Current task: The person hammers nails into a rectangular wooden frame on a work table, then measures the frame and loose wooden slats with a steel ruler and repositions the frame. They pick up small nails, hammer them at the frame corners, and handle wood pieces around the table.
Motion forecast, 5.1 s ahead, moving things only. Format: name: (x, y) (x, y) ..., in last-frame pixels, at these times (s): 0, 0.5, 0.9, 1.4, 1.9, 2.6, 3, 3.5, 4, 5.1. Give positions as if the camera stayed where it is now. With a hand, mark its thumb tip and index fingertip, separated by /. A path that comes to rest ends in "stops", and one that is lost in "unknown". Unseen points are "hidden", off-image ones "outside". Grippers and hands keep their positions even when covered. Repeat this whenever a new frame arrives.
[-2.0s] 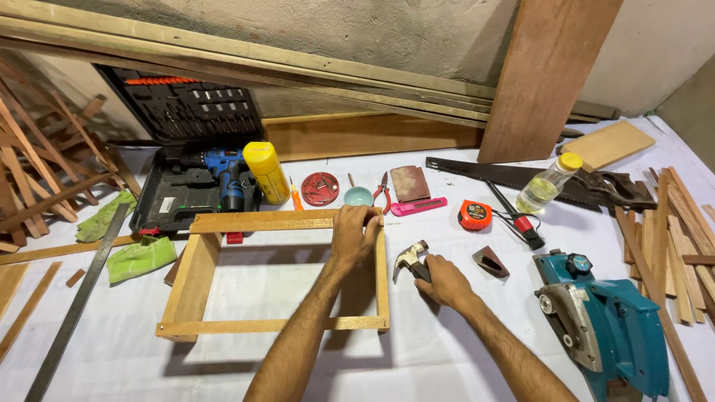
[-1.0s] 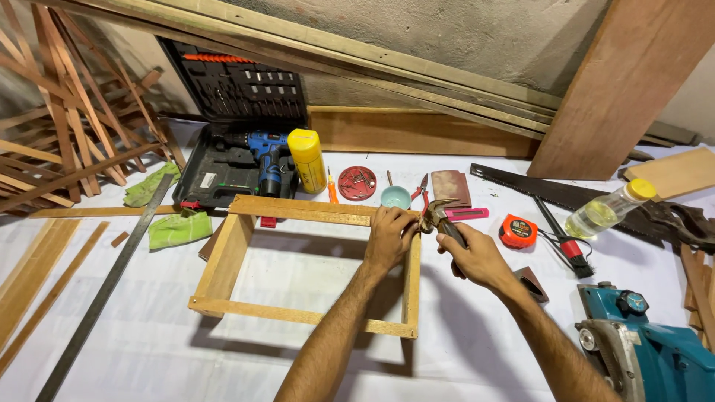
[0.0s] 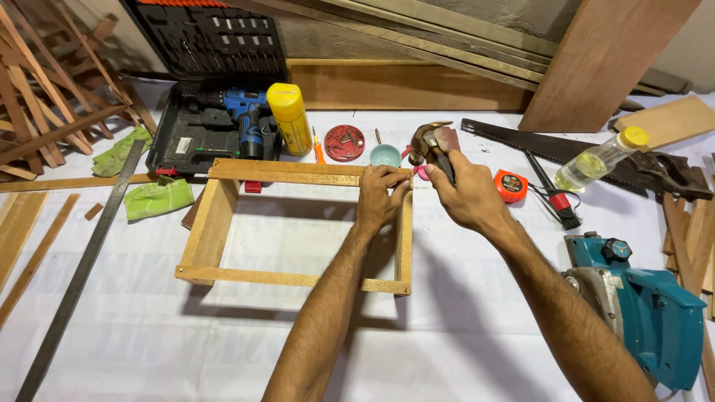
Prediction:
claw hammer with black handle: (437, 155) (432, 163) (434, 158) (431, 171) (433, 177) (428, 182) (430, 177) (435, 177) (452, 190) hidden
left hand: (408, 183)/(407, 177) (409, 183)/(407, 177) (408, 185)/(408, 179) (411, 186)/(409, 180) (411, 189)/(409, 182) (390, 185)/(393, 171) (392, 187)/(396, 174) (393, 187)/(397, 175) (398, 187)/(402, 174) (385, 189)/(385, 178)
right hand: (429, 167)/(445, 174) (423, 176)/(438, 180) (427, 173)/(435, 164) (426, 187)/(440, 183) (428, 189)/(440, 192) (423, 195)/(435, 193) (426, 190)/(437, 189) (428, 190)/(436, 186) (445, 201)/(457, 204) (428, 200)/(434, 176)

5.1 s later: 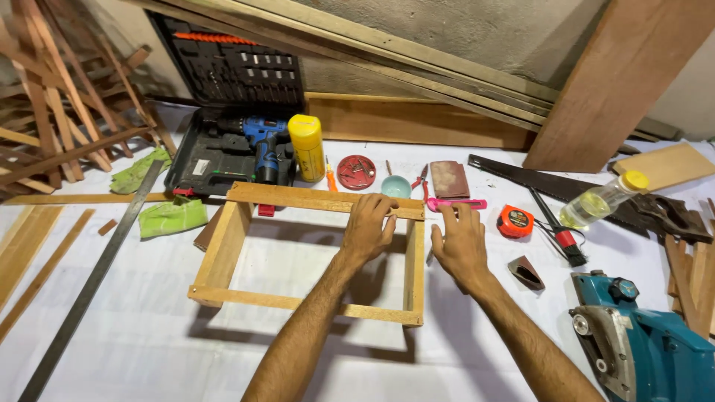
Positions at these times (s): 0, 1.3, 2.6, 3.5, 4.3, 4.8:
left hand: (394, 216)/(394, 206) (234, 212)/(222, 188) (233, 184)/(251, 193) (216, 181)/(226, 180) (274, 202)/(268, 199) (316, 183)/(311, 178)
right hand: (434, 229)/(440, 206) (296, 204)/(275, 180) (289, 202)/(279, 182) (291, 204)/(281, 181) (294, 226)/(283, 187) (333, 187)/(322, 170)

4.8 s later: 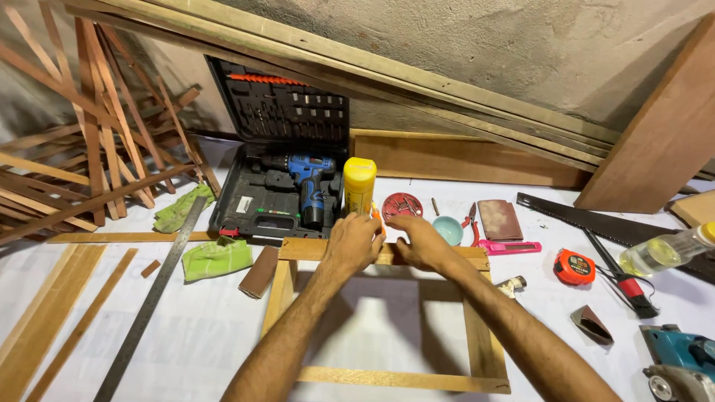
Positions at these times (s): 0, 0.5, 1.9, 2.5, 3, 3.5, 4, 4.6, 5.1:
small metal nail: hidden hidden hidden hidden (522, 236) (570, 278) (551, 273) (502, 246) hidden
left hand: (382, 237)/(375, 231) (405, 219)/(405, 208) (409, 214)/(400, 202) (430, 204)/(424, 201) (525, 240)/(515, 238) (571, 273)/(565, 278) (553, 276)/(548, 268) (503, 243)/(498, 239) (411, 210)/(415, 205)
right hand: (398, 241)/(386, 222) (425, 210)/(416, 207) (417, 212)/(413, 204) (427, 192)/(429, 190) (528, 238)/(528, 235) (581, 278)/(573, 281) (554, 270)/(546, 273) (507, 243)/(502, 248) (438, 205)/(438, 204)

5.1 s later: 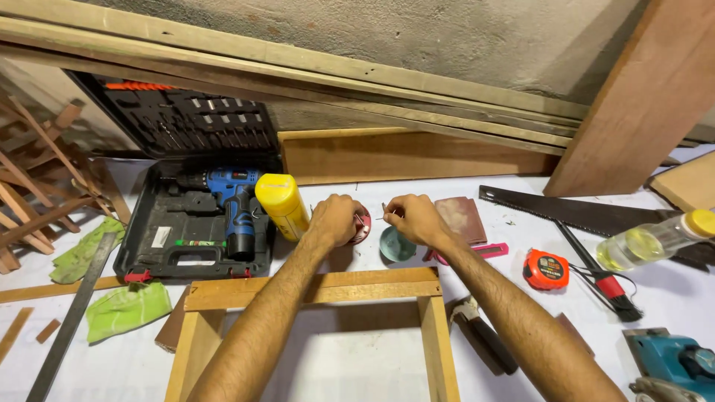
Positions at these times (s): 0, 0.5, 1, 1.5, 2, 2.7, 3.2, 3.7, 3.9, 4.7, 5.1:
claw hammer with black handle: (483, 334) (483, 334) (483, 334) (483, 334) (483, 334) (483, 334) (492, 340) (503, 347) (539, 366) (568, 399) (560, 369)
small metal nail: hidden hidden hidden hidden hidden hidden hidden hidden hidden outside (549, 387)
left hand: (356, 223)/(362, 216) (342, 221)/(345, 214) (344, 219)/(346, 213) (341, 217)/(344, 207) (355, 209)/(351, 207) (481, 296)/(477, 290) (498, 351)/(500, 345) (490, 366)/(489, 361) (511, 384)/(510, 380) outside/(550, 396) (544, 393)/(548, 378)
right hand: (386, 216)/(388, 214) (371, 214)/(366, 210) (362, 210)/(360, 208) (362, 219)/(363, 220) (366, 213)/(369, 205) (490, 297)/(489, 286) (481, 352)/(493, 331) (513, 387)/(527, 375) outside/(565, 401) outside/(568, 401) outside/(560, 378)

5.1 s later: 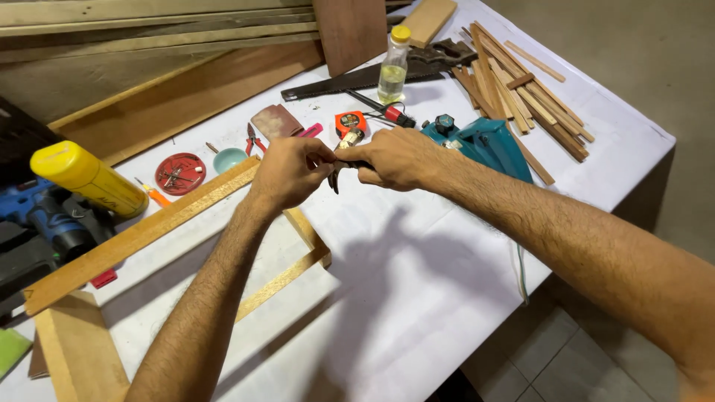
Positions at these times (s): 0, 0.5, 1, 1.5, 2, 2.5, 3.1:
claw hammer with black handle: (353, 160) (268, 157) (153, 216) (81, 245) (90, 244) (91, 254) (28, 287)
small metal nail: (334, 163) (242, 162) (84, 232) (7, 304) (4, 306) (18, 305) hidden
left hand: (332, 168)/(332, 159) (239, 168)/(238, 157) (82, 241)/(79, 234) outside outside (12, 311)/(14, 305) (17, 308)/(11, 300)
right hand: (364, 173)/(338, 154) (283, 171)/(249, 148) (152, 239)/(120, 198) (52, 280)/(80, 268) (56, 277)/(76, 269) (61, 288)/(81, 276) outside/(2, 283)

